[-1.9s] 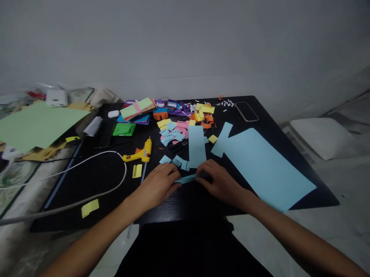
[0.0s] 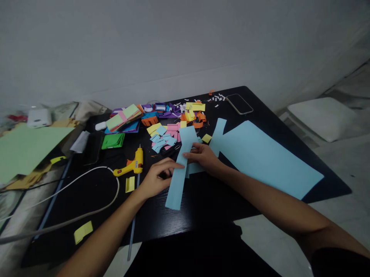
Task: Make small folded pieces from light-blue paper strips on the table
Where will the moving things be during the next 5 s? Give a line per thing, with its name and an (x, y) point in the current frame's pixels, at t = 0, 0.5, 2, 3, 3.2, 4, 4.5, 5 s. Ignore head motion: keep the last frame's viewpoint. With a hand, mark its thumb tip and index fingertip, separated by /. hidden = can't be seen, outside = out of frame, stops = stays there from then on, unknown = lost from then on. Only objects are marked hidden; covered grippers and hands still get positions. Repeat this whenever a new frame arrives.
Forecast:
light-blue paper strip: (180, 171) (181, 160) (179, 173) (181, 173) (181, 173) (172, 164) (168, 161) (167, 160)
left hand: (179, 175)/(184, 168) (179, 167)/(174, 179) (173, 163)/(174, 160) (175, 164)/(174, 163) (174, 163)/(171, 162) (163, 155)/(163, 158) (156, 152)/(156, 155) (154, 152)/(154, 155)
right hand: (182, 156)/(182, 150) (183, 152)/(182, 156) (177, 164)/(178, 158) (178, 165)/(178, 157) (178, 164)/(178, 158) (177, 169)/(179, 160) (177, 167)/(182, 161) (177, 164)/(180, 164)

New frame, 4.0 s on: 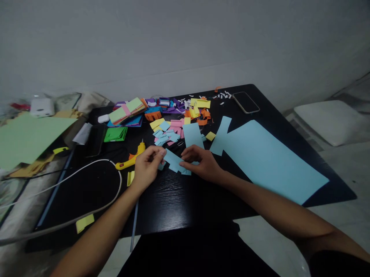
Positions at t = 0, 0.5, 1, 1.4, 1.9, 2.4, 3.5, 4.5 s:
light-blue paper strip: (175, 161) (171, 158) (170, 157) (174, 152) (174, 150) (174, 152) (172, 150) (177, 152)
left hand: (166, 151)/(166, 154) (159, 147)/(159, 151) (157, 148)/(157, 151) (162, 150)/(162, 152) (162, 148)/(162, 151) (164, 149)/(162, 152) (161, 148)/(159, 151) (164, 149)/(162, 154)
right hand: (179, 165)/(182, 157) (179, 164)/(185, 158) (180, 161)/(182, 161) (186, 150)/(189, 147) (185, 157)/(183, 150) (184, 150)/(188, 159) (183, 153)/(186, 159) (188, 146)/(188, 152)

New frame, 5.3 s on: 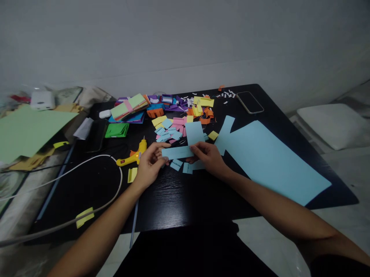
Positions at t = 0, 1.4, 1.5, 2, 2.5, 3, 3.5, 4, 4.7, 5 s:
light-blue paper strip: (177, 152) (177, 171) (177, 171) (177, 158) (179, 170) (181, 170) (182, 172) (179, 174) (177, 177) (177, 179)
left hand: (169, 157)/(170, 147) (175, 156)/(173, 160) (176, 156)/(174, 160) (176, 157)/(177, 158) (179, 159)/(177, 161) (179, 158)/(176, 162) (180, 160)/(180, 160) (180, 159)/(179, 162) (180, 161)/(178, 164) (181, 163)/(180, 165)
right hand: (189, 146)/(189, 152) (183, 163)/(181, 155) (183, 162)/(180, 155) (184, 154)/(183, 155) (180, 163)/(184, 160) (185, 159)/(186, 159) (183, 156)/(184, 160) (181, 162)/(183, 162) (182, 163)/(184, 164) (182, 165)/(184, 165)

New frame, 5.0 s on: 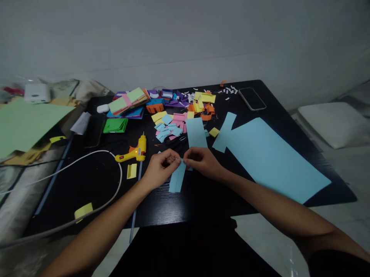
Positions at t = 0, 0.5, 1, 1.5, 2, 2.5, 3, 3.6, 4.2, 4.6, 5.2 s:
light-blue paper strip: (177, 175) (176, 173) (184, 175) (180, 170) (179, 177) (177, 168) (177, 169) (184, 166) (184, 165) (184, 166) (181, 176)
left hand: (181, 160)/(180, 162) (178, 156)/(177, 159) (177, 158)/(175, 161) (180, 156)/(178, 157) (181, 160)/(179, 163) (174, 152)/(173, 155) (174, 153)/(172, 156) (178, 154)/(177, 155) (179, 153)/(177, 155) (179, 154)/(176, 157) (181, 170)/(178, 171)
right hand: (182, 162)/(184, 162) (182, 159)/(184, 158) (185, 159)/(186, 161) (182, 157)/(185, 158) (183, 163)/(185, 164) (185, 154)/(186, 148) (185, 157)/(187, 147) (182, 158)/(178, 155) (180, 167)/(182, 158) (180, 168)/(182, 159) (183, 179)/(180, 171)

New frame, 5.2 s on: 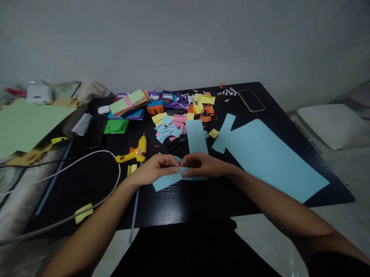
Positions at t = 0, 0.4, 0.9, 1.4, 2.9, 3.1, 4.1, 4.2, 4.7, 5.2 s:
light-blue paper strip: (180, 176) (183, 181) (182, 182) (182, 176) (167, 172) (168, 172) (171, 166) (174, 158) (175, 151) (181, 157)
short light-blue paper strip: hidden hidden hidden hidden (196, 171) (196, 170) (189, 161) hidden hidden hidden
left hand: (181, 170)/(178, 171) (180, 179)/(179, 181) (182, 177)/(180, 181) (183, 170)/(181, 174) (180, 169)/(175, 172) (180, 167)/(174, 172) (179, 157)/(179, 158) (179, 157)/(177, 154) (172, 154)/(171, 152) (179, 164)/(182, 159)
right hand: (182, 179)/(180, 172) (184, 180)/(184, 181) (183, 178)/(185, 181) (182, 172)/(185, 176) (182, 170)/(184, 173) (182, 168)/(184, 171) (181, 160)/(180, 150) (183, 156)/(183, 149) (189, 145)/(187, 145) (187, 150)/(187, 144)

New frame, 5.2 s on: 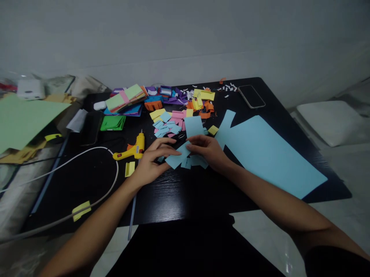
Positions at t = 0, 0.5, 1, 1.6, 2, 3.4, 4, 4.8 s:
light-blue paper strip: (179, 155) (180, 158) (175, 164) (191, 156) (194, 146) (201, 133) stops
black-handled scissors: (176, 140) (176, 140) (176, 140) (175, 139) (171, 139) (173, 147) stops
left hand: (177, 161)/(181, 156) (182, 170)/(182, 172) (171, 160)/(184, 169) (173, 143)/(172, 139) (170, 142)/(164, 141) (162, 159)/(158, 159) stops
right hand: (185, 147)/(186, 141) (180, 158)/(181, 151) (181, 155)/(182, 150) (186, 149)/(185, 138) (188, 142)/(190, 139) (193, 138)/(197, 131) stops

